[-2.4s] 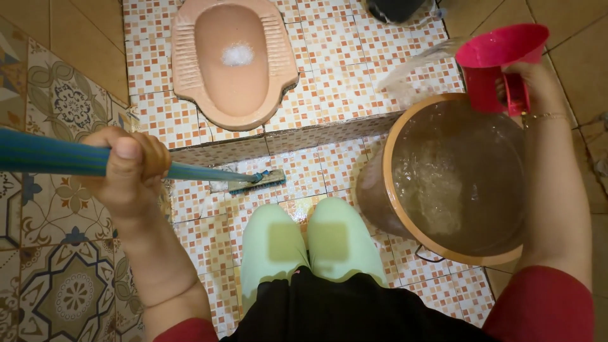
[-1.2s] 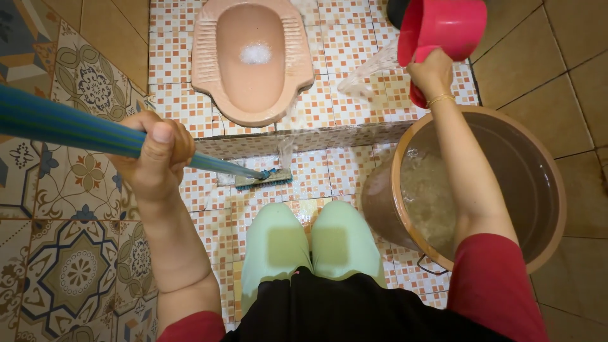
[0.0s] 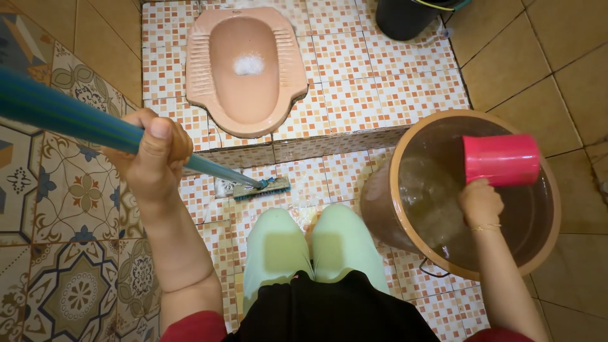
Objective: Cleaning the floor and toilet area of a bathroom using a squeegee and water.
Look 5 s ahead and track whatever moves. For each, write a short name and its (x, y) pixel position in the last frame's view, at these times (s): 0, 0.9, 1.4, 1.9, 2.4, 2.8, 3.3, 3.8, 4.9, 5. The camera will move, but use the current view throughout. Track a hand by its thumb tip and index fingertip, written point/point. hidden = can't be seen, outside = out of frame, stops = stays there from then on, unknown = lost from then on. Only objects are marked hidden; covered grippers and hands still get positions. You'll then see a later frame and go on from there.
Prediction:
red plastic water dipper: (501, 160) (492, 123) (425, 67) (354, 41) (313, 34) (262, 20) (291, 2) (519, 135) (498, 118) (503, 92)
floor brush with long blue-green handle: (128, 138) (102, 159) (114, 164) (104, 168) (104, 163) (102, 162) (87, 165) (89, 152) (98, 137) (104, 137)
left hand: (159, 122)/(162, 154) (132, 145)/(138, 173) (148, 149)/(149, 169) (137, 153)/(142, 173) (137, 150)/(141, 167) (137, 149)/(140, 165) (118, 152)/(126, 171) (116, 138)/(125, 160) (128, 122)/(134, 147) (135, 121)/(140, 146)
right hand: (474, 184)/(484, 187) (517, 135)/(509, 133) (436, 57)/(434, 62) (353, 38)/(358, 38) (296, 54)/(311, 53) (256, 63)/(264, 53) (289, 50)/(293, 25) (463, 166)/(487, 166) (514, 122)/(512, 119) (514, 97)/(508, 89)

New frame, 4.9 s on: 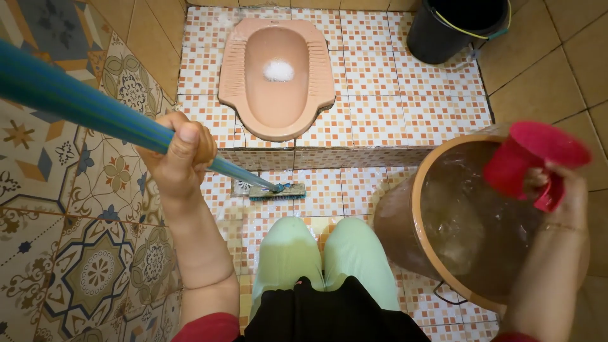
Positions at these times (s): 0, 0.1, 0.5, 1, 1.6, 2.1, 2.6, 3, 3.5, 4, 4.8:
red plastic water dipper: (532, 160) (541, 135) (462, 70) outside outside outside (549, 123) (535, 207) (530, 180) (547, 104) (424, 78)
floor brush with long blue-green handle: (158, 139) (163, 139) (187, 139) (194, 149) (189, 147) (183, 143) (176, 138) (178, 124) (195, 120) (221, 124) (171, 124)
left hand: (188, 128)/(186, 151) (195, 128)/(192, 151) (221, 127)/(215, 146) (228, 135)/(223, 157) (225, 137)/(218, 158) (217, 135)/(211, 153) (207, 127)/(204, 146) (208, 114)/(203, 138) (228, 109)/(221, 132) (253, 111)/(244, 130) (206, 111)/(201, 130)
right hand: (549, 166)/(547, 162) (552, 141)/(546, 133) (475, 35)/(472, 39) outside (281, 8)/outside (288, 40)/(278, 8) (483, 157)/(513, 150) (482, 223)/(504, 223) (540, 184)/(541, 182) (575, 112)/(564, 112) (432, 66)/(434, 68)

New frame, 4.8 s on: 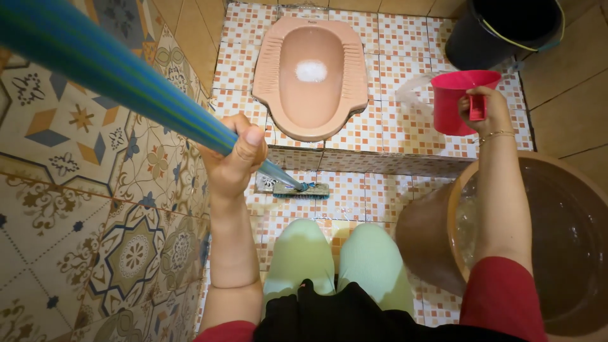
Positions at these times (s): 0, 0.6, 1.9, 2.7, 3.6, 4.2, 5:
red plastic water dipper: (460, 101) (430, 107) outside outside (522, 222) (580, 192) (400, 121)
floor brush with long blue-green handle: (222, 141) (206, 128) (218, 126) (210, 89) (188, 115) (218, 139) (243, 128)
left hand: (256, 131)/(247, 147) (239, 120)/(231, 138) (249, 115)/(244, 137) (238, 81)/(235, 100) (221, 99)/(212, 128) (252, 122)/(243, 151) (279, 115)/(272, 144)
right hand: (470, 90)/(471, 92) (438, 85)/(439, 87) outside (415, 85)/(427, 65) (479, 244)/(501, 247) (574, 218)/(576, 225) (403, 141)/(403, 144)

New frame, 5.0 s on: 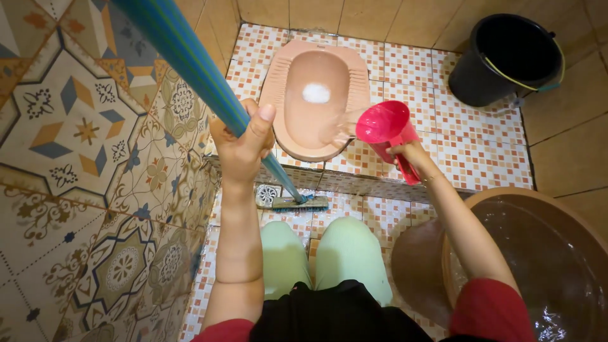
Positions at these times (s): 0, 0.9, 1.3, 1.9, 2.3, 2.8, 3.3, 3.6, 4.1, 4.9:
red plastic water dipper: (388, 131) (369, 61) (366, 49) (586, 245) (523, 243) (536, 233) (518, 155) (469, 137) (420, 103) (338, 83)
floor brush with long blue-green handle: (235, 118) (234, 118) (234, 121) (234, 122) (234, 127) (231, 129) (231, 139) (233, 144) (230, 142) (219, 141)
left hand: (268, 108)/(260, 135) (268, 110)/(261, 131) (267, 113)/(260, 132) (267, 115)/(255, 135) (267, 118)/(257, 136) (263, 122)/(256, 143) (264, 130)/(253, 150) (268, 135)/(259, 154) (265, 134)/(257, 151) (253, 131)/(247, 148)
right hand: (389, 150)/(389, 153) (357, 106)/(368, 94) (374, 110)/(373, 92) (509, 256)/(536, 265) (477, 256)/(498, 261) (535, 245)/(540, 250) (530, 169)/(537, 178) (473, 134)/(477, 136) (416, 111)/(417, 113) (329, 106)/(335, 107)

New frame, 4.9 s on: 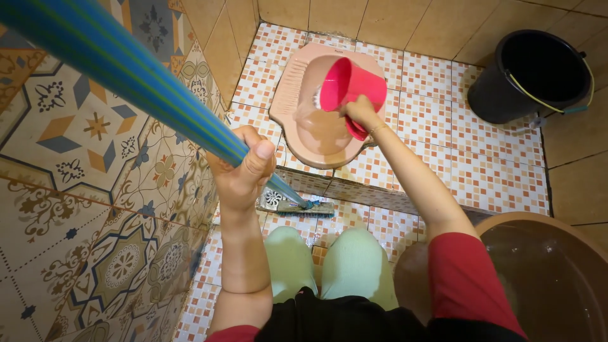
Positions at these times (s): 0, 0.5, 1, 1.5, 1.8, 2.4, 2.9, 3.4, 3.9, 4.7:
red plastic water dipper: (352, 87) (324, 69) (305, 44) (526, 99) (604, 263) (521, 272) (598, 268) (549, 154) (449, 125) (422, 59)
floor brush with long blue-green handle: (232, 151) (235, 152) (243, 151) (242, 145) (248, 141) (242, 146) (270, 179) (319, 185) (333, 172) (315, 164)
left hand: (268, 143)/(260, 159) (270, 145)/(262, 160) (277, 145)/(269, 159) (275, 139)/(265, 153) (283, 137)/(273, 149) (277, 138)/(265, 155) (300, 184)/(295, 191) (356, 180)/(335, 195) (370, 170)/(351, 183) (352, 161)/(334, 173)
right hand: (342, 111)/(348, 111) (315, 103)/(324, 91) (318, 109)/(318, 89) (452, 150)/(490, 137) (529, 273)/(561, 283) (484, 285)/(498, 287) outside/(607, 301) (563, 177)/(569, 180) (445, 135)/(441, 139) (400, 92)/(413, 80)

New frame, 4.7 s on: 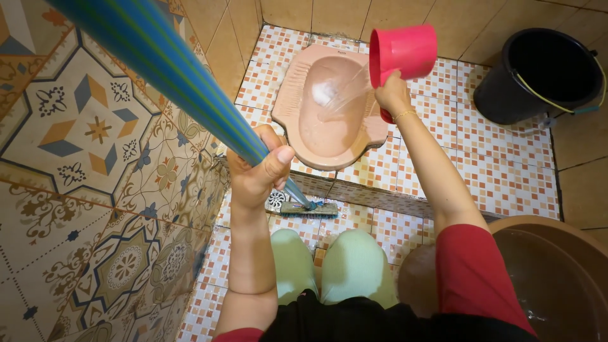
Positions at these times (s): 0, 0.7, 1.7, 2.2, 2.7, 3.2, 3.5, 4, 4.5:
red plastic water dipper: (403, 54) (495, 48) (528, 281) outside outside (584, 46) (497, 31) outside (519, 268)
floor brush with long blue-green handle: (253, 150) (256, 143) (275, 136) (290, 134) (293, 141) (300, 146) (301, 147) (294, 139) (292, 146)
left hand: (289, 148)/(275, 160) (291, 142)/(276, 155) (310, 130)/(292, 145) (326, 130)/(305, 146) (326, 136)/(306, 152) (334, 142)/(315, 156) (336, 145)/(317, 158) (328, 138)/(310, 151) (328, 144)/(309, 157)
right hand: (381, 87)/(395, 76) (435, 101)/(462, 81) (525, 284)/(525, 283) outside unknown

